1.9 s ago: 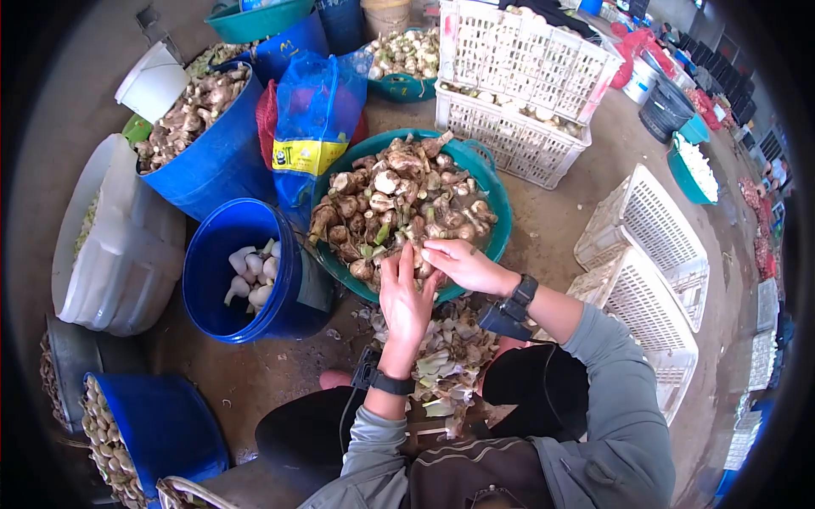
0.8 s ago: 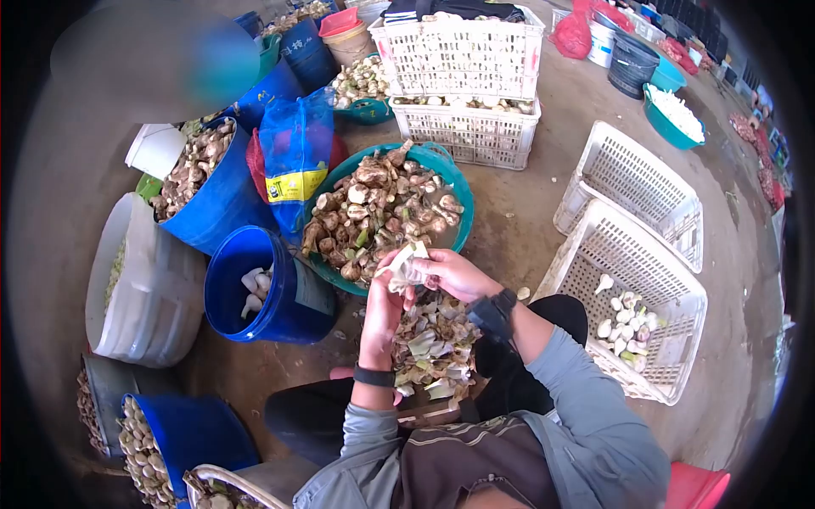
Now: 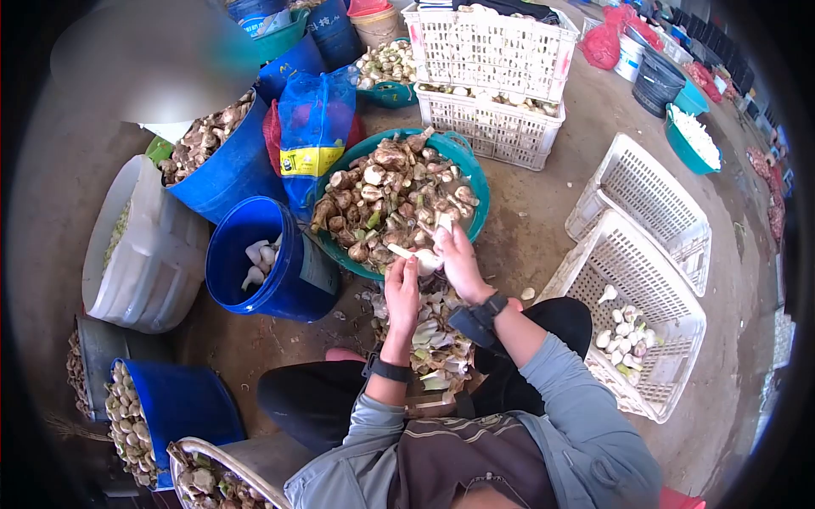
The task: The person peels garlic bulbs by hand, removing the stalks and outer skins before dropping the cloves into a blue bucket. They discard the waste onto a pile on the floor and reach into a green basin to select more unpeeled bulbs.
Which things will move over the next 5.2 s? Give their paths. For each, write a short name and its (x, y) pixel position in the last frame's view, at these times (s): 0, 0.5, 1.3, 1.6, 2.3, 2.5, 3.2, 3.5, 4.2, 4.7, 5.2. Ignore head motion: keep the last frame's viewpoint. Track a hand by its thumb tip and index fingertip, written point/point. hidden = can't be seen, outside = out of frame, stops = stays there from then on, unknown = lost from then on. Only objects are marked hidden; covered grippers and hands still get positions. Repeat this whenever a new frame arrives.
garlic bulb: (424, 261) (417, 237) hidden hidden hidden hidden hidden hidden hidden hidden hidden
garlic bulb: hidden hidden (417, 218) (400, 230) (406, 261) (406, 261) (399, 259) (400, 260) (393, 267) (405, 258) (395, 266)
left hand: (408, 260)/(413, 250) (415, 232)/(425, 216) (404, 234)/(388, 216) (412, 242)/(388, 213) (403, 259)/(387, 238) (392, 249)/(399, 243) (394, 253)/(397, 243) (391, 250)/(387, 236) (378, 249)/(401, 244) (422, 264)/(405, 251) (380, 262)/(393, 251)
right hand: (441, 230)/(433, 229) (437, 290)/(438, 286) (416, 208)/(419, 212) (406, 220)/(402, 228) (424, 252)/(421, 263) (422, 260)/(428, 262) (417, 256)/(421, 271) (418, 253)/(413, 260) (416, 255)/(404, 255) (435, 229)/(423, 223) (453, 210)/(439, 216)

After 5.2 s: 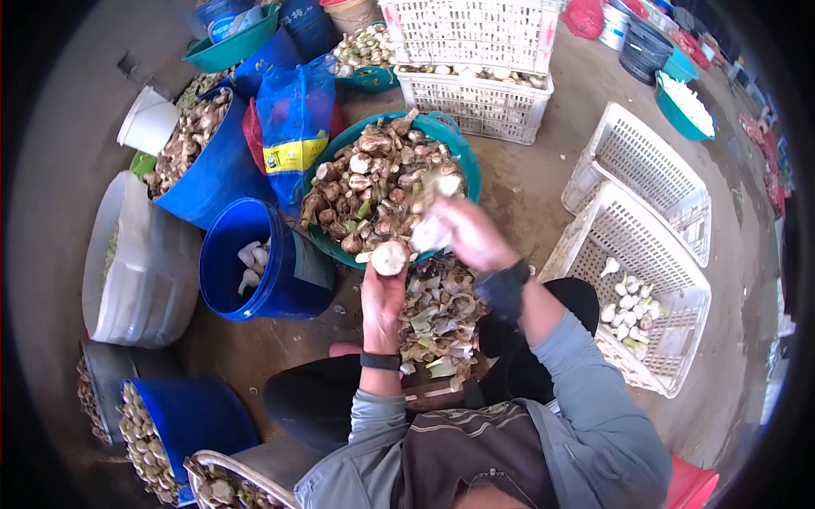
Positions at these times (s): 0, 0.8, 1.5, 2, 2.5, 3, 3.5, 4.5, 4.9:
garlic bulb: (388, 258) (316, 244) hidden hidden hidden hidden hidden hidden hidden
garlic bulb: hidden hidden (379, 211) (407, 246) (391, 252) (400, 245) (392, 244) (402, 242) hidden
left hand: (372, 255)/(385, 242) (296, 229)/(310, 221) (392, 223)/(367, 199) (416, 266)/(394, 231) (396, 247)/(382, 229) (412, 245)/(381, 224) (360, 230)/(403, 233) (387, 215)/(393, 204) (431, 230)/(436, 225)
right hand: (443, 196)/(428, 203) (376, 274)/(378, 273) (380, 202)/(374, 210) (411, 247)/(417, 244) (401, 241)/(392, 245) (412, 235)/(398, 241) (420, 229)/(405, 235) (436, 282)/(437, 276) (433, 222)/(430, 220)

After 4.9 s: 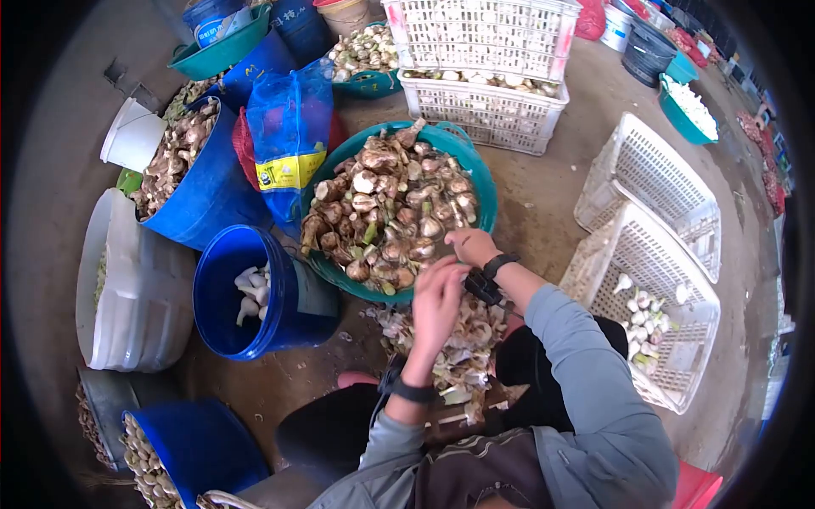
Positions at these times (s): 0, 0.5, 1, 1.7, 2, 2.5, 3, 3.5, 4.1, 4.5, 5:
garlic bulb: hidden (405, 243) (429, 274) (425, 281) (418, 279) (429, 262) (418, 291) (411, 283) (360, 282) (264, 268) (264, 268)
left hand: (459, 276)/(464, 269) (400, 262)/(377, 246) (441, 316)/(409, 283) (460, 323)/(431, 286) (426, 319)/(405, 275) (383, 309)/(407, 296) (421, 330)/(416, 302) (383, 304)/(394, 288) (316, 288)/(323, 275) (327, 256)/(311, 240) (420, 286)/(387, 252)
right hand: (449, 250)/(445, 248) (397, 231)/(391, 226) (433, 282)/(433, 278) (454, 293)/(458, 295) (446, 288)/(441, 306) (440, 306)/(433, 314) (462, 273)/(441, 277) (477, 264)/(472, 278) (402, 317)/(400, 313) (436, 241)/(435, 234) (405, 260)/(399, 261)

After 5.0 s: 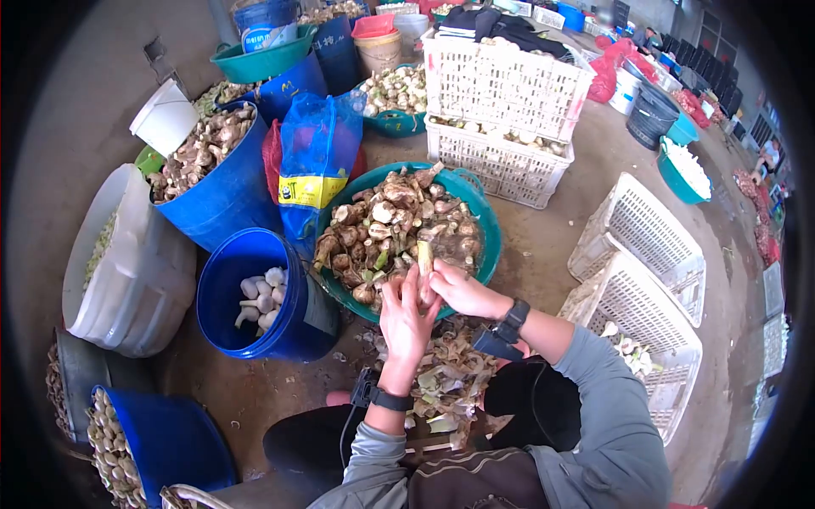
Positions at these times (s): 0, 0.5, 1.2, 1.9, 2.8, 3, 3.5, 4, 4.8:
garlic bulb: (427, 282) (454, 325) (443, 299) (424, 320) hidden hidden hidden hidden hidden
garlic bulb: hidden hidden hidden hidden hidden (417, 288) (436, 313) (440, 323) (439, 322)
left hand: (436, 302)/(414, 267) (471, 335)/(447, 296) (436, 308)/(444, 306) (400, 310)/(411, 300) (378, 291)/(366, 275) (414, 302)/(400, 280) (448, 328)/(427, 296) (449, 333)/(433, 306) (418, 309)/(425, 291)
right hand: (428, 277)/(421, 278) (474, 301)/(460, 295) (471, 302)/(457, 297) (489, 293)/(479, 290) (433, 296)/(428, 290) (423, 283)/(421, 279) (447, 305)/(446, 301) (457, 313)/(453, 313) (456, 310)/(444, 308)

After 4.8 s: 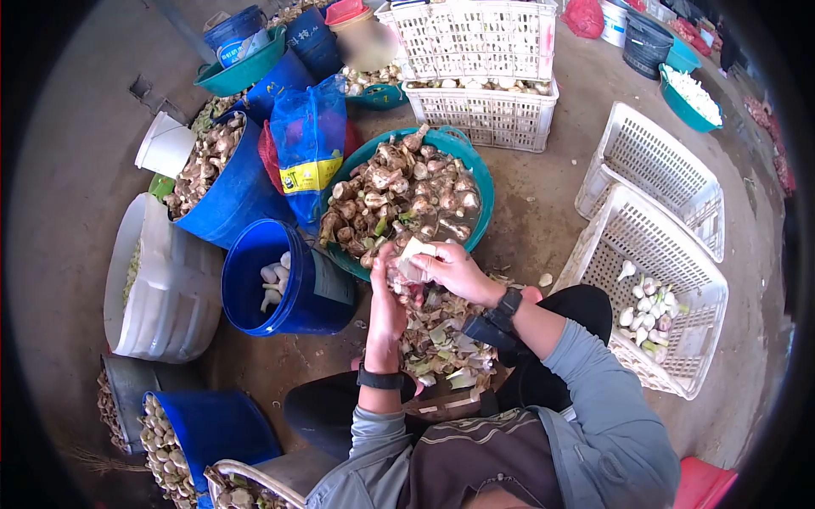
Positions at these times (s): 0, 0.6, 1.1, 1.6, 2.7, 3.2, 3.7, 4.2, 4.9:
garlic bulb: (405, 271) (411, 260) (418, 280) (388, 270) (274, 248) hidden hidden hidden hidden
garlic bulb: hidden hidden hidden hidden hidden (405, 230) (408, 256) (416, 257) (409, 266)
left hand: (382, 261)/(394, 244) (407, 262)/(400, 258) (402, 276)/(410, 254) (368, 267)/(373, 258) (272, 247)/(250, 242) (404, 243)/(380, 224) (423, 269)/(390, 236) (397, 256)/(404, 243) (388, 254)/(398, 243)
right hand: (416, 257)/(408, 257) (425, 253)/(416, 244) (448, 226)/(434, 236) (438, 289)/(441, 287) (439, 237)/(440, 235) (403, 222)/(407, 227) (414, 249)/(422, 249) (418, 252)/(412, 257) (425, 264)/(417, 257)

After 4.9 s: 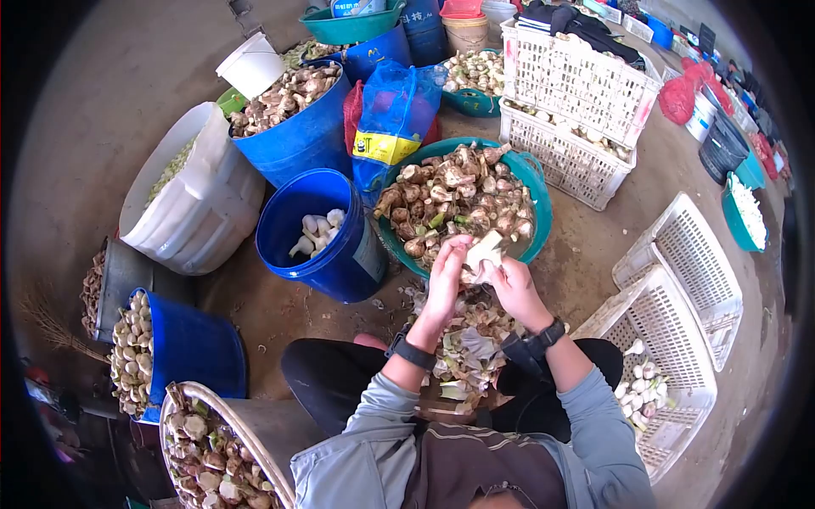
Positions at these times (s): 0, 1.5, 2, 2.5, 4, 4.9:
garlic bulb: (474, 263) (479, 265) (465, 268) (447, 261) hidden hidden
left hand: (460, 246)/(470, 239) (483, 276)/(475, 241) (483, 272)/(461, 246) (468, 271)/(444, 243) (433, 237)/(432, 225) (480, 279)/(471, 243)
right hand: (489, 267)/(484, 258) (504, 247)/(490, 255) (512, 244)/(512, 250) (473, 268)/(475, 256) (474, 250)/(481, 238) (503, 255)/(494, 264)

